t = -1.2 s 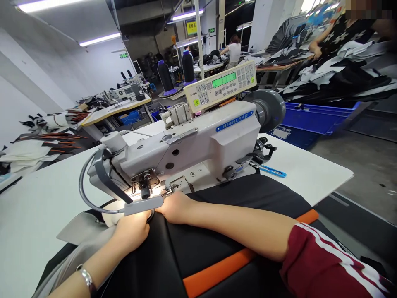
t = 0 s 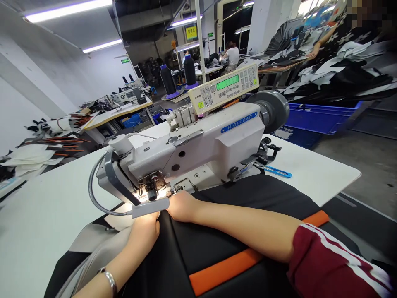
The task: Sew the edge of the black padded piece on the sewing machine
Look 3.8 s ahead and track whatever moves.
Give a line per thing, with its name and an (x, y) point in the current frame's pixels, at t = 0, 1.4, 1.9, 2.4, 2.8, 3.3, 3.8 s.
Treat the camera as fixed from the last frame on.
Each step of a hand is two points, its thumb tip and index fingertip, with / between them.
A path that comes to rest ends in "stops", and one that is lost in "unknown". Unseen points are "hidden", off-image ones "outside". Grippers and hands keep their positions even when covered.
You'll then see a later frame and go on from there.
black padded piece with orange stripe and grey backing: (194, 251) (202, 249) (204, 263) (187, 280) (184, 278) (182, 277) (180, 274)
right hand: (163, 208)/(169, 211) (168, 213)/(159, 211) (163, 223)/(164, 220) (166, 224)/(162, 213) (165, 226)/(163, 214) (164, 226)/(162, 214) (163, 226)/(162, 220)

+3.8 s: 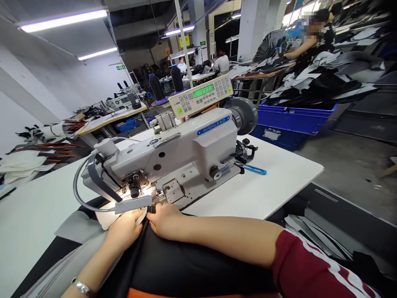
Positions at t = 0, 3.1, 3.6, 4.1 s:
black padded piece with orange stripe and grey backing: (164, 269) (124, 236) (88, 185) (130, 262)
left hand: (137, 221)/(146, 211) (103, 219)/(109, 211) unknown
right hand: (149, 224)/(150, 219) (146, 225)/(147, 222) (140, 214)/(144, 219) (147, 234)/(149, 227)

